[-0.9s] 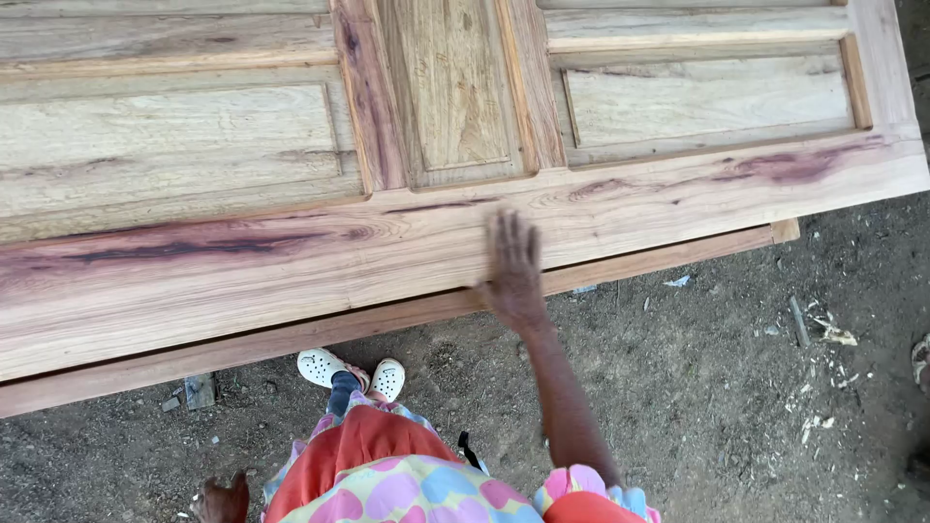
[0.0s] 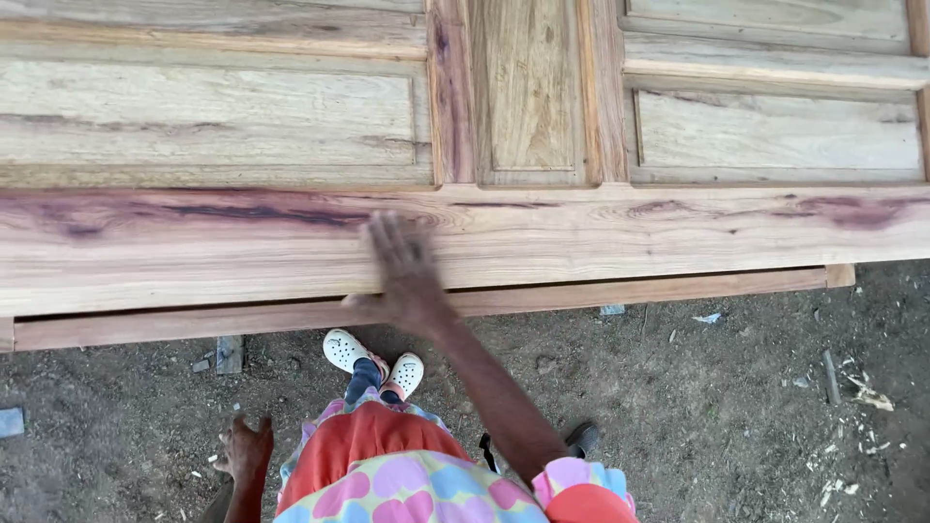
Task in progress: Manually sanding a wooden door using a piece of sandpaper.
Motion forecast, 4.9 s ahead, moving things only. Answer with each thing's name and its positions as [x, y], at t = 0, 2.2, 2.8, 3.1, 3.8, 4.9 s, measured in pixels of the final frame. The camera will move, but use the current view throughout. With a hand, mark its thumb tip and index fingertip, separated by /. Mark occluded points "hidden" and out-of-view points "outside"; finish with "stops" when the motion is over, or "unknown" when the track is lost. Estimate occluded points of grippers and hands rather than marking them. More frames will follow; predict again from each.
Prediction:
small gray piece of sandpaper: hidden [351, 266] hidden hidden hidden [165, 290]
right hand: [347, 306]/[370, 222] [308, 332]/[332, 244] [548, 257]/[574, 216] [419, 297]/[451, 224] [619, 230]/[659, 189] [106, 366]/[131, 259]

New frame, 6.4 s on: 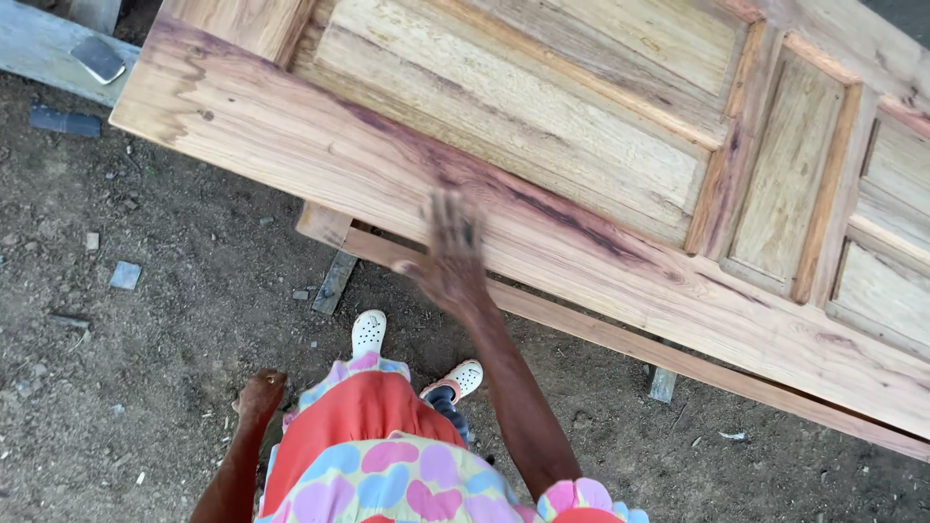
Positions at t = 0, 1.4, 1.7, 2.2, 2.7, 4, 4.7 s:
small gray piece of sandpaper: [459, 230] hidden hidden hidden hidden [450, 184] [446, 208]
left hand: [287, 370]/[280, 367] [285, 375]/[275, 374] [284, 380]/[277, 378] [282, 377]/[274, 378] [287, 378]/[279, 376] [499, 216]/[444, 163] [475, 250]/[454, 177]
right hand: [399, 269]/[435, 198] [630, 247]/[671, 219] [599, 236]/[656, 220] [403, 194]/[456, 137] [593, 277]/[619, 239] [670, 267]/[709, 273] [674, 255]/[716, 261]

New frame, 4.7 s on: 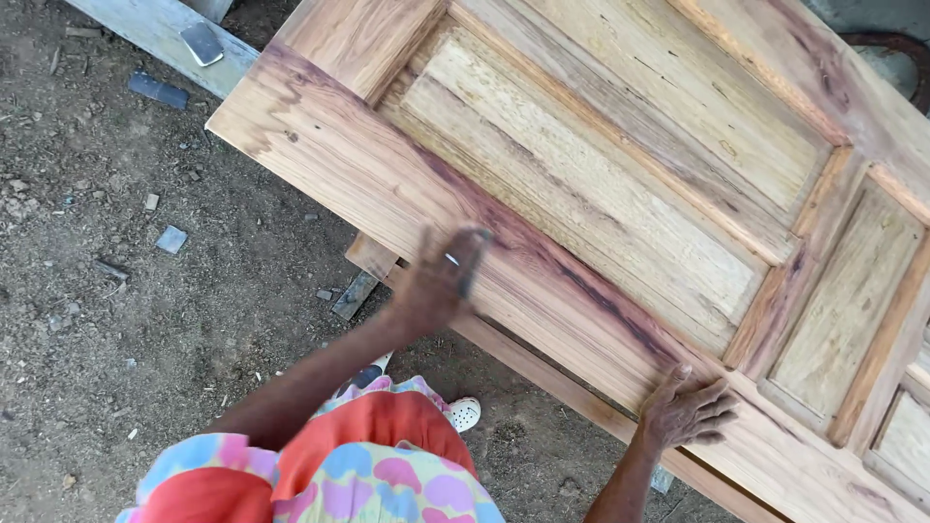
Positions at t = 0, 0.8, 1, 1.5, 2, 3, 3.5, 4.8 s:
small gray piece of sandpaper: [465, 264] [490, 289] [471, 269] [329, 109] [483, 302] [363, 148] hidden hidden
left hand: [483, 312]/[481, 237] [509, 345]/[497, 260] [489, 318]/[477, 241] [371, 155]/[326, 81] [510, 353]/[484, 275] [421, 192]/[373, 125] [517, 355]/[498, 272] [501, 301]/[477, 228]
right hand: [685, 367]/[727, 383] [681, 363]/[731, 383] [681, 362]/[727, 376] [679, 362]/[722, 377] [676, 359]/[721, 374] [675, 357]/[719, 373] [673, 357]/[717, 371] [670, 355]/[712, 368]

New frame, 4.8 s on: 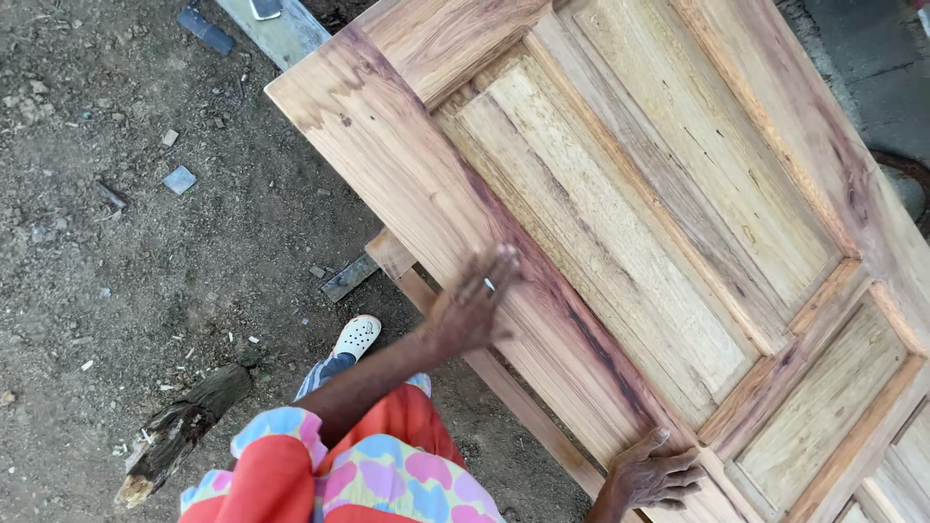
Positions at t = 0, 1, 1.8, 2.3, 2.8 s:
left hand: [518, 337]/[514, 259] [484, 268]/[457, 194] [491, 197]/[463, 129] [496, 206]/[465, 140] [519, 243]/[497, 176]

